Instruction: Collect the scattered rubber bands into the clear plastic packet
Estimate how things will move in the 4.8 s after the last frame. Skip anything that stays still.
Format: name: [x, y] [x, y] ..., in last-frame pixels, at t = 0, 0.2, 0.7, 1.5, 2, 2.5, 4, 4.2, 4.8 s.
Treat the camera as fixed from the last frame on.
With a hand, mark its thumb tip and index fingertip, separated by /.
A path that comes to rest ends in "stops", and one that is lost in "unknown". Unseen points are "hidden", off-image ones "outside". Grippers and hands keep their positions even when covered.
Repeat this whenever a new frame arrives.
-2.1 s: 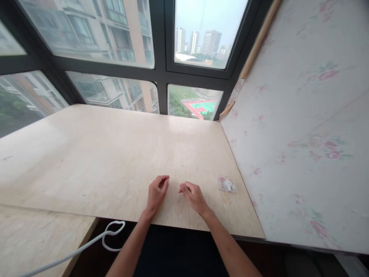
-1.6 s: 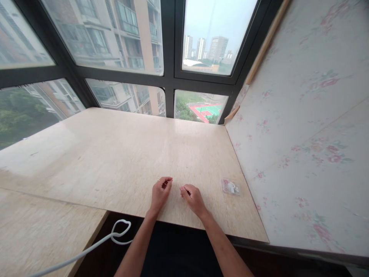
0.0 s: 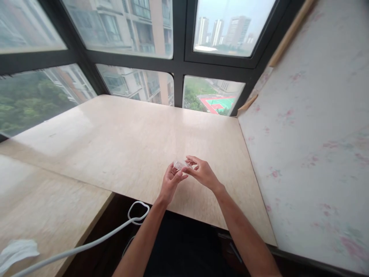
clear plastic box: [181, 166] [168, 160] [155, 154] [152, 156] [114, 144] [111, 141] [235, 177] stops
clear plastic lid: hidden hidden hidden [165, 147] [176, 147] [177, 147] [244, 159] stops
left hand: [181, 171]/[181, 161] [168, 162]/[169, 156] [156, 155]/[159, 150] [143, 155]/[155, 150] [119, 140]/[116, 142] [113, 135]/[113, 139] [237, 188]/[237, 170] [239, 188]/[239, 168] [147, 143]/[140, 137]
right hand: [183, 168]/[184, 157] [172, 158]/[172, 164] [158, 154]/[161, 157] [163, 148]/[162, 144] [170, 148]/[170, 144] [171, 149]/[171, 142] [255, 162]/[252, 159] [257, 165]/[255, 160] [214, 189]/[211, 188]

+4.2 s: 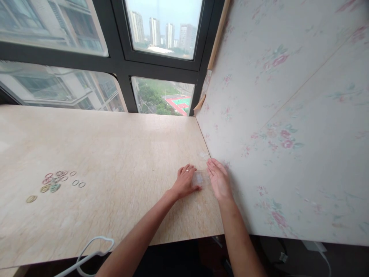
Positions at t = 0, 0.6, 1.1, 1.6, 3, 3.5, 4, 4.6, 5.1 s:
left hand: [201, 190]/[199, 170] [81, 170]/[67, 164] [95, 178]/[93, 169] [93, 171]/[89, 174] [38, 177]/[29, 174] outside/[3, 193] outside stops
right hand: [211, 165]/[210, 159] [176, 203]/[174, 202] [175, 204]/[174, 202] [176, 203]/[175, 202] [176, 203]/[176, 201] [146, 189]/[147, 186] [107, 159]/[108, 161] [120, 145]/[123, 147] [116, 142]/[115, 142]

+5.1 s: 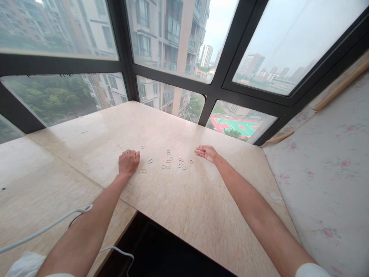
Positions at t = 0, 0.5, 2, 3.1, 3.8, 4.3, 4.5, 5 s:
left hand: [138, 152]/[136, 156] [138, 152]/[136, 155] [145, 164]/[141, 160] [147, 152]/[146, 149] [154, 172]/[157, 167] [135, 163]/[136, 165] [134, 161]/[136, 163] [158, 146]/[158, 146]
right hand: [199, 147]/[198, 147] [199, 155]/[197, 154] [187, 178]/[183, 175] [188, 177]/[181, 173] [177, 157]/[173, 151] [174, 159]/[169, 155] [177, 166]/[171, 161] [192, 204]/[186, 201]

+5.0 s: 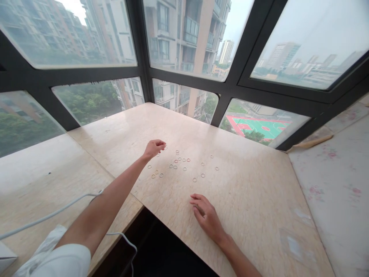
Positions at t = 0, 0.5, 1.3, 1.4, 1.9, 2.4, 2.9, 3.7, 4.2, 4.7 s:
left hand: [166, 146]/[166, 146] [172, 155]/[173, 156] [155, 166]/[156, 162] [148, 165]/[152, 162] [142, 158]/[144, 156] [181, 166]/[184, 163] [177, 154]/[179, 153] [177, 154]/[177, 154] [169, 150]/[169, 146] [201, 176]/[201, 174]

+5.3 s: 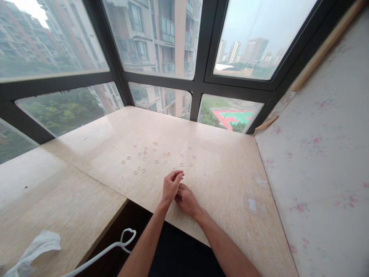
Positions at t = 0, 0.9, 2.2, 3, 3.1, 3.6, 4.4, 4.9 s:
left hand: [180, 174]/[183, 172] [182, 185]/[183, 182] [179, 203]/[183, 202] [143, 174]/[145, 169] [143, 173]/[145, 170] [147, 176]/[147, 177] [237, 191]/[236, 192] [259, 196]/[261, 194]
right hand: [176, 194]/[168, 193] [229, 230]/[223, 226] [224, 217]/[220, 217] [225, 211]/[222, 212] [225, 210]/[222, 212] [224, 209]/[222, 210] [228, 212]/[224, 211] [230, 217]/[226, 217]

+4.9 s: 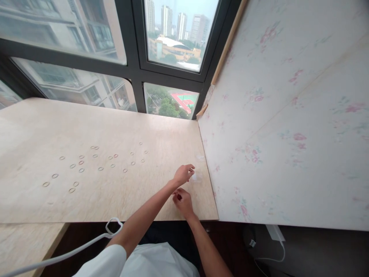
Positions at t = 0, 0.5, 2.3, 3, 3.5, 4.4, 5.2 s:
green rubber band: [100, 168] [100, 168] [106, 173] hidden hidden hidden hidden
left hand: [194, 172]/[196, 170] [171, 170]/[172, 168] unknown
right hand: [175, 196]/[172, 197] [175, 196]/[171, 196] [106, 175]/[105, 176] [167, 171]/[172, 172] [193, 172]/[191, 170] [189, 180]/[188, 182] [187, 189]/[189, 188]

